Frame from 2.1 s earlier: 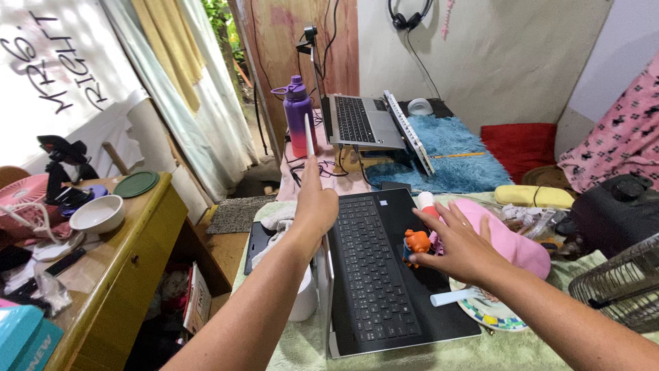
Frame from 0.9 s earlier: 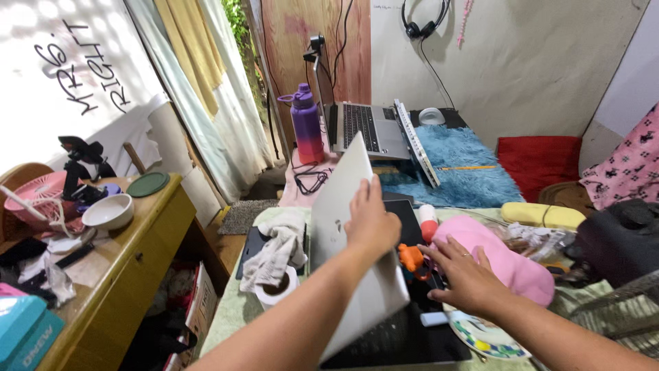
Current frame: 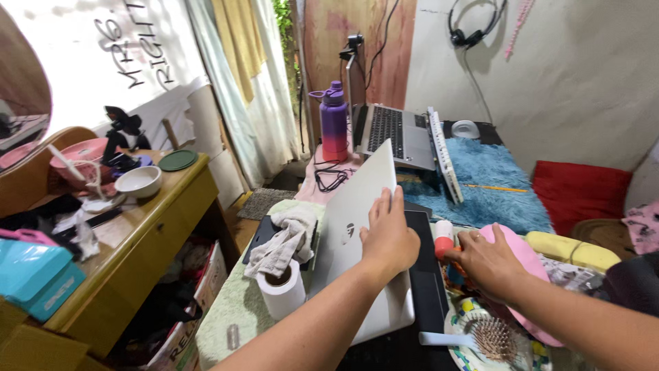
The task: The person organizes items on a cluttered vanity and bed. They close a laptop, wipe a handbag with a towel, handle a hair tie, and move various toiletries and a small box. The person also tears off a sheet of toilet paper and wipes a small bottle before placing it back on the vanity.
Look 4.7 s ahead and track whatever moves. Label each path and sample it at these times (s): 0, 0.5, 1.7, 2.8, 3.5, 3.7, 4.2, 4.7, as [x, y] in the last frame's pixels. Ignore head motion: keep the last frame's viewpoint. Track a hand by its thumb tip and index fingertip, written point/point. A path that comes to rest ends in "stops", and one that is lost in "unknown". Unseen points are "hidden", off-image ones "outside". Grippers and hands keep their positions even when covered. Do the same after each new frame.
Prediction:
silver HP laptop: [366, 258] [371, 257] [374, 264] [370, 267] [364, 262] [362, 263] [377, 276] [392, 293]
small orange toy: [456, 268] [450, 270] [522, 252] stops
patterned plate with hairbrush: [494, 340] [494, 340] [494, 340] [494, 340] [489, 370] [484, 358] [508, 307] [563, 250]
left hand: [406, 233]/[395, 189] [408, 235]/[398, 190] [411, 240]/[403, 194] [411, 239]/[404, 192] [421, 245]/[402, 205] [415, 254]/[400, 215] [422, 264]/[408, 227] [435, 271]/[413, 238]
right hand: [476, 277]/[446, 259] [455, 287]/[446, 260] [490, 294]/[487, 272] outside outside outside [542, 360]/[530, 353] [624, 299]/[598, 294]

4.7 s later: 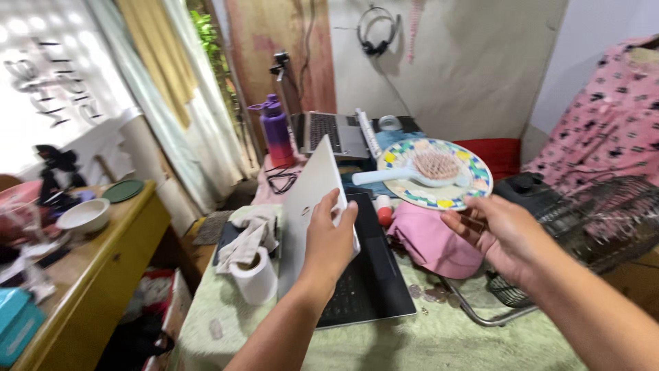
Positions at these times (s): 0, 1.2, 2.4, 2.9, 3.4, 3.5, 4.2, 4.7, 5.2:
silver HP laptop: [335, 242] [276, 232] [328, 243] [330, 238] [340, 237] [342, 238] [341, 244] [333, 247] [278, 219]
patterned plate with hairbrush: [433, 174] [218, 318] [212, 312] stops
black square stand with round sticker: [227, 242] [227, 242] [227, 242] [227, 242] [227, 242] [227, 242] [227, 242] [227, 242] [213, 230]
left hand: [353, 203]/[337, 188] [180, 332]/[185, 328] [307, 330]/[281, 307] [309, 319]/[310, 289] [317, 311]/[318, 287] [319, 313]/[319, 288] [324, 321]/[322, 297] [317, 316]/[323, 301] [213, 245]/[218, 236]
right hand: [473, 198]/[462, 201] [283, 222]/[290, 210] [386, 264]/[396, 242] [380, 204]/[371, 228] [382, 211]/[379, 230] [388, 217]/[393, 218] [388, 252]/[387, 228] [352, 309]/[339, 284] [270, 244]/[286, 227]

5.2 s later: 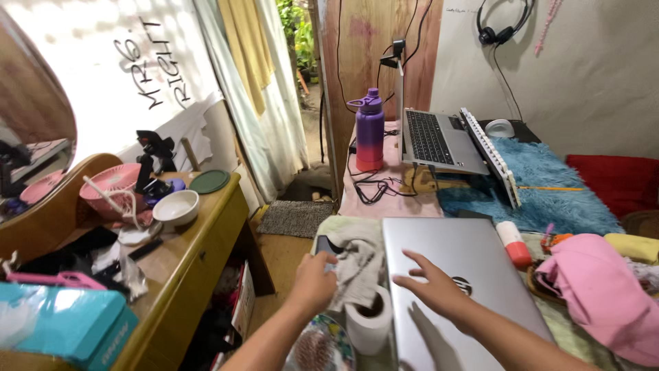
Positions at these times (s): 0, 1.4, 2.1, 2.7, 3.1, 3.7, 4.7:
patterned plate with hairbrush: [317, 348] [317, 348] [317, 348] [317, 348] [317, 348] [332, 299] [368, 255]
black square stand with round sticker: [327, 249] [383, 219] [463, 243] [456, 235] stops
toilet paper roll: [369, 321] [369, 321] [369, 321] [367, 232] [414, 240] [451, 259] [365, 282]
left hand: [333, 271]/[335, 259] [359, 215]/[354, 215] [377, 272]/[371, 257] [369, 226]/[353, 200] [341, 242]/[331, 228] [306, 272]/[311, 276] [326, 289]/[322, 279]
right hand: [398, 280]/[409, 258] [391, 246]/[409, 237] [494, 265]/[486, 268] [476, 245]/[500, 241] [393, 243]/[413, 219] [427, 255]/[453, 234] [346, 297]/[370, 257]

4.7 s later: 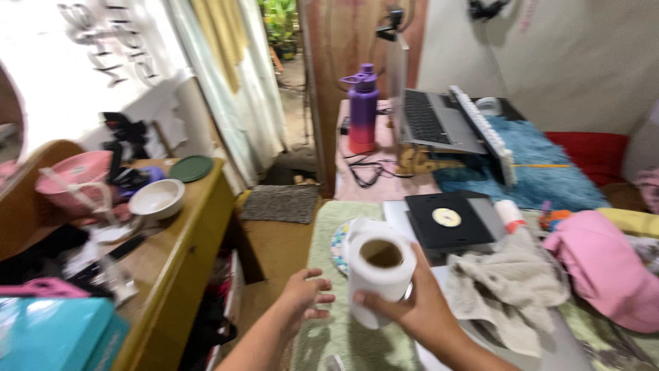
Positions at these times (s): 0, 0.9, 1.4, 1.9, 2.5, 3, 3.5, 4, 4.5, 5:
grey towel: [507, 289] [507, 289] [542, 317] [614, 360] hidden hidden hidden hidden hidden hidden
toilet paper roll: [380, 278] [404, 321] stops
left hand: [325, 284]/[318, 273] [348, 296]/[340, 271] [363, 322]/[350, 303] outside outside unknown
right hand: [365, 298]/[383, 251] [411, 317]/[423, 263] [541, 321]/[544, 286] [430, 317]/[417, 291] outside outside outside outside unknown

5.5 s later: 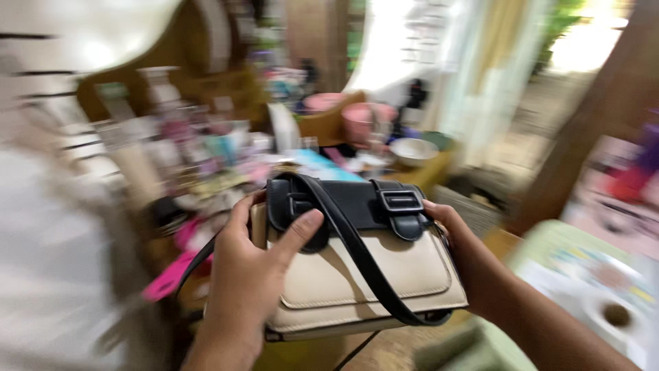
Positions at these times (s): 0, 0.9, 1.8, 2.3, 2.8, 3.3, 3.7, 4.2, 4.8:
grey towel: hidden outside outside outside outside [600, 370] [591, 318] [628, 340] [624, 281]
cream and black handbag: [355, 258] outside [538, 368] [589, 355] [603, 311] [534, 262] [434, 193] [306, 167] [444, 209]
left hand: [316, 214]/[285, 197] [584, 346]/[504, 278] [577, 344]/[541, 262] [625, 343]/[593, 256] [557, 242]/[522, 181] [470, 200]/[444, 179] [357, 176]/[356, 173] [340, 208]/[359, 216] [383, 204]/[395, 199]
right hand: [427, 203]/[390, 236] outside [614, 276]/[574, 249] outside/[643, 296] outside/[639, 246] [657, 230]/[583, 234] outside/[641, 234] outside/[657, 233] outside/[624, 191]

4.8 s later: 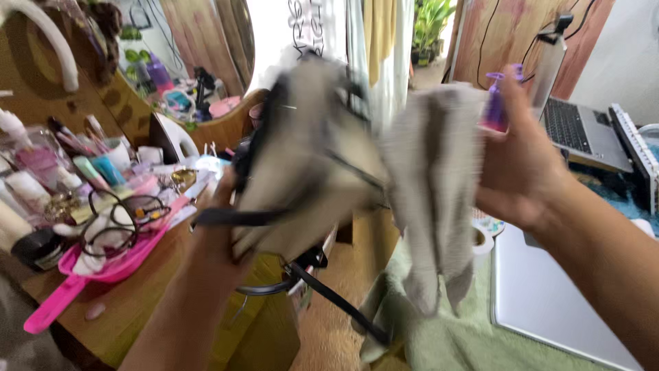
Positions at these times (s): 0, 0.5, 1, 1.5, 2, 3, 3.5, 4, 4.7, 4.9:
grey towel: [435, 191] [433, 201] [370, 203] [401, 199] [451, 195] [417, 196] [392, 228] [369, 244] [313, 229] [330, 217]
cream and black handbag: [304, 170] [318, 197] [329, 240] [349, 235] [383, 187] [297, 204] [298, 197] [270, 206] [244, 183] [258, 183]
left hand: [241, 177]/[263, 172] [259, 168]/[248, 156] [304, 178]/[292, 153] [309, 169]/[304, 154] [267, 296]/[264, 301] [233, 158]/[231, 146] [235, 189]/[219, 202] [192, 213]/[198, 219] [245, 189]/[202, 181] [255, 198]/[206, 180]
right hand: [507, 74]/[424, 121] [408, 147]/[411, 157] [336, 167]/[349, 157] [361, 189]/[348, 176] [415, 131]/[413, 142] [414, 121]/[385, 139] [383, 169]/[365, 183] [363, 194]/[348, 187] [303, 211]/[295, 213] [297, 215]/[294, 212]

